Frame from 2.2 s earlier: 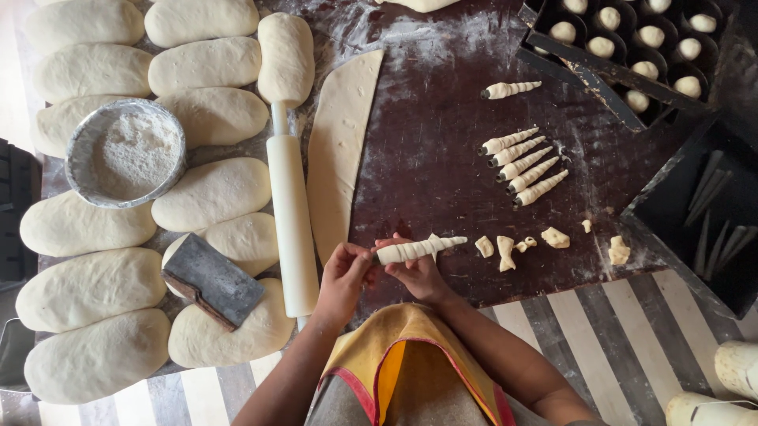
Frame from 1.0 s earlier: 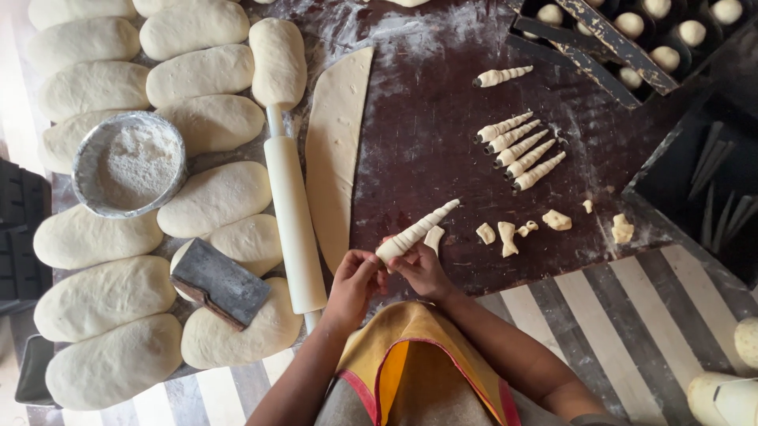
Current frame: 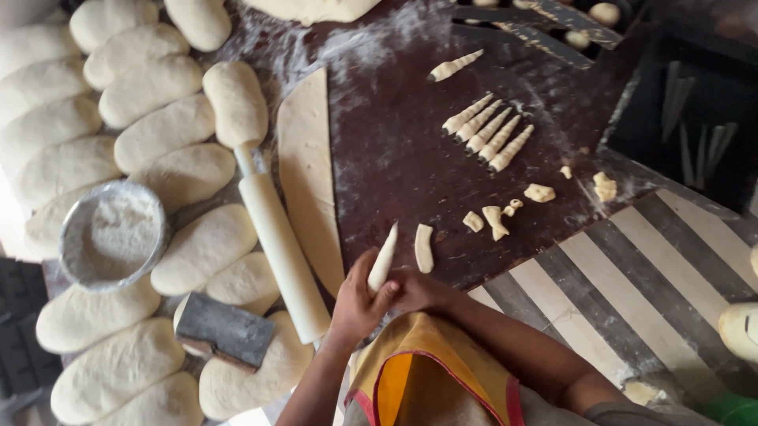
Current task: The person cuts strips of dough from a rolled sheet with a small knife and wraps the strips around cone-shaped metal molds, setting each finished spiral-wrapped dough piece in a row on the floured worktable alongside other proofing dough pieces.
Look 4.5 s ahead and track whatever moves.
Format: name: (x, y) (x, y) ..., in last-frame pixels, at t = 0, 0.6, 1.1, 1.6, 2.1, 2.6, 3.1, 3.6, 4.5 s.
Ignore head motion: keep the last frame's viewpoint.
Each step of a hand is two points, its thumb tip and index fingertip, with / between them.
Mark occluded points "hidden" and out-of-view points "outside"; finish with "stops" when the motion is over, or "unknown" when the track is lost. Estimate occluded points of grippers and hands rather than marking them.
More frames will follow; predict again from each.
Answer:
dough-wrapped cone mold: (384, 258) (392, 235) (476, 218) (480, 141) (471, 101) (462, 88) stops
metal dough scraper with wooden handle: (225, 331) (225, 331) (225, 331) (225, 331) (225, 331) (225, 331) (232, 323) (243, 232) (307, 110)
small flat dough offcut: (424, 247) (421, 257) hidden hidden hidden (422, 226) stops
left hand: (392, 280)/(370, 255) (382, 258)/(373, 245) (463, 241)/(453, 226) (463, 172)/(454, 163) (446, 127)/(436, 110) (308, 314)/(287, 317) (222, 340)/(199, 349) (258, 261)/(244, 255) (301, 146)/(296, 125)
right hand: (379, 295)/(373, 281) (422, 277)/(419, 263) (453, 256)/(442, 254) (490, 206)/(489, 180) (506, 202)/(497, 194) (448, 217)/(438, 215) (411, 253)/(402, 251) (379, 216)/(375, 210) (313, 97)/(312, 77)

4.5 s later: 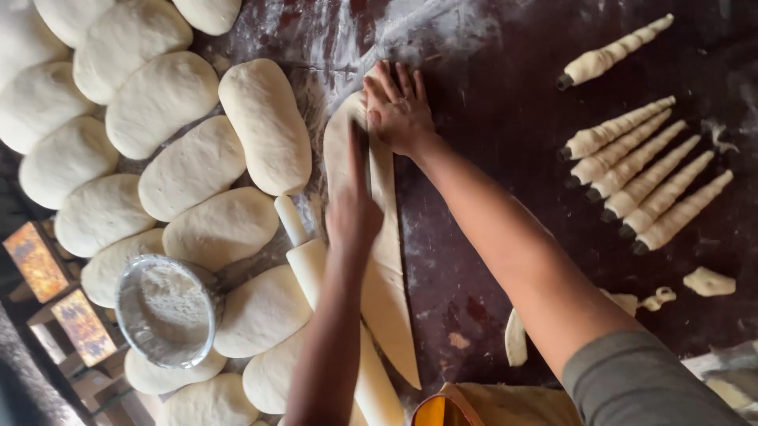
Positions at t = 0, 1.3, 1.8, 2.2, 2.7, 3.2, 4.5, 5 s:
metal dough scraper with wooden handle: (362, 160) (403, 362) outside (371, 319) (352, 93) (369, 272) (400, 391) outside
left hand: (361, 202)/(352, 170) (426, 411)/(389, 368) outside (367, 349)/(330, 309) (359, 145)/(333, 89) (374, 316)/(354, 268) (404, 404)/(372, 362) outside
right hand: (371, 109)/(366, 74) (404, 304)/(393, 270) (410, 351)/(402, 315) (415, 288)/(410, 259) (367, 129)/(360, 90) (364, 163)/(364, 135) (383, 287)/(376, 256) (472, 382)/(465, 371)

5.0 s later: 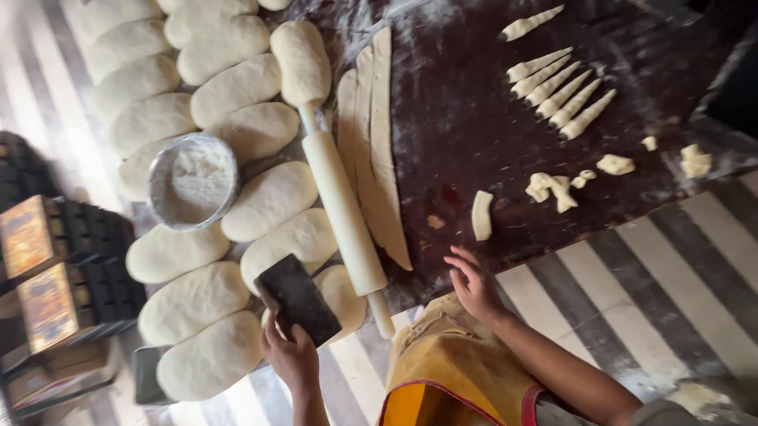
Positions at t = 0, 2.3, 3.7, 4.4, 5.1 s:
metal cone mold: hidden (404, 279) (473, 208) (467, 242) (469, 228)
long dough strip: (383, 154) (383, 154) (484, 239) stops
left hand: (298, 323)/(276, 307) (430, 291)/(420, 282) (454, 234)/(453, 217) (454, 246)/(456, 235) (458, 257)/(456, 241)
right hand: (451, 269)/(446, 257) (396, 74)/(396, 56) (490, 199)/(480, 188) (495, 194)/(484, 191) (492, 197)/(481, 194)

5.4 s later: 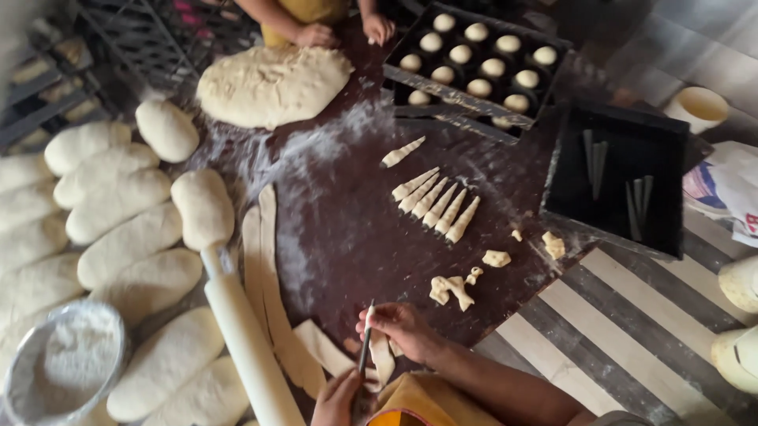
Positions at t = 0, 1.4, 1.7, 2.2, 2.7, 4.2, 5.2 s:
metal cone mold: (366, 341) (368, 336) (377, 334) (374, 332) (375, 331) (381, 324) (384, 325)
long dough strip: (380, 353) (381, 361) (380, 363) (376, 361) (377, 352) (380, 327) (380, 330)
left hand: (358, 375)/(358, 360) (355, 362)/(350, 356) (357, 362)/(350, 361) (346, 363)/(347, 363) (344, 364)/(337, 355) (339, 356)/(350, 354) (339, 358)/(346, 358)
right hand: (372, 320)/(363, 318) (379, 336)/(359, 327) (377, 330)/(364, 325) (373, 335)/(363, 325) (372, 338)/(363, 329) (366, 348)/(358, 333) (364, 356)/(352, 338)

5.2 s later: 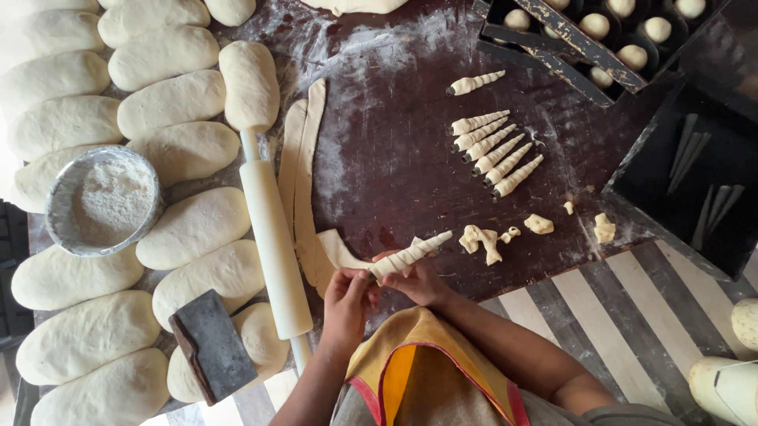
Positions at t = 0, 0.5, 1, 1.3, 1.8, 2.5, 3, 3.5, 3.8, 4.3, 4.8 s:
metal cone mold: (409, 256) (406, 251) (404, 238) (404, 240) (386, 239) (427, 235) (530, 213) (540, 201) stops
long dough strip: (403, 259) (401, 254) (404, 238) (404, 240) (386, 239) (427, 235) (530, 213) (540, 201) stops
shorter dough strip: hidden hidden (348, 267) (348, 267) (348, 267) (348, 267) (348, 267) (348, 267) (348, 267) (348, 267) (333, 251)
left hand: (360, 274)/(366, 276) (359, 274)/(366, 273) (369, 277)/(364, 275) (374, 280)/(364, 279) (385, 266)/(374, 262) (418, 257)/(405, 240) (502, 236)/(502, 215) (502, 266)/(500, 248) (477, 267)/(473, 252) (436, 248)/(437, 246) (306, 329)/(300, 328)
right hand: (384, 279)/(376, 259) (382, 279)/(372, 259) (387, 274)/(380, 266) (388, 273)/(382, 268) (381, 280)/(377, 258) (407, 266)/(399, 262) (520, 271)/(525, 250) (670, 251)/(686, 244) (662, 224)/(683, 215) (454, 257)/(447, 241) (343, 274)/(339, 270)

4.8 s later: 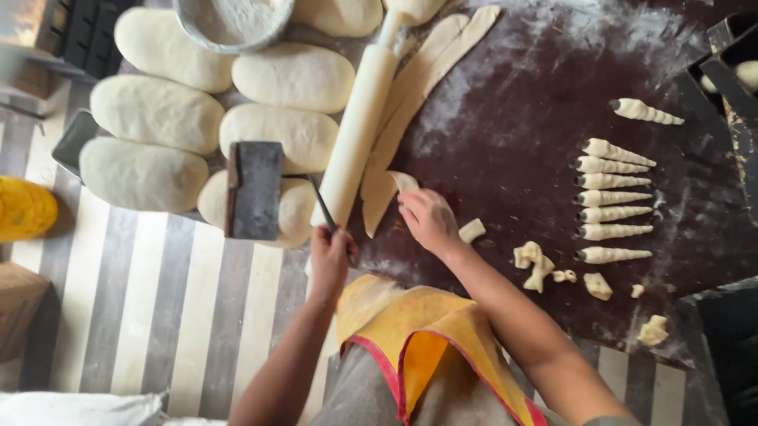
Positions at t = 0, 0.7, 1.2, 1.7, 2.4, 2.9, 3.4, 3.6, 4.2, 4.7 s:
metal cone mold: (323, 207) (370, 230) (433, 215) (431, 206) (432, 169) (460, 198) (441, 239) (432, 231) (413, 245) (413, 254)
shorter dough strip: (404, 183) (414, 234) (454, 258) (442, 259) (435, 234) (439, 247) (442, 248) (435, 245) stops
left hand: (342, 231)/(338, 227) (376, 230)/(384, 245) (443, 221)/(443, 239) (439, 226)/(432, 242) (446, 212)/(449, 197) (448, 228)/(449, 218) (421, 249)/(428, 236) (416, 249)/(422, 232) (404, 259)/(406, 244) (404, 255)/(414, 254)
right hand: (401, 207)/(400, 202) (426, 225)/(425, 210) (493, 257)/(478, 235) (489, 281)/(465, 270) (429, 279)/(423, 267) (468, 232)/(456, 228) (473, 240)/(463, 231) (465, 230)/(457, 221) (452, 230)/(444, 225) (465, 229)/(458, 220)

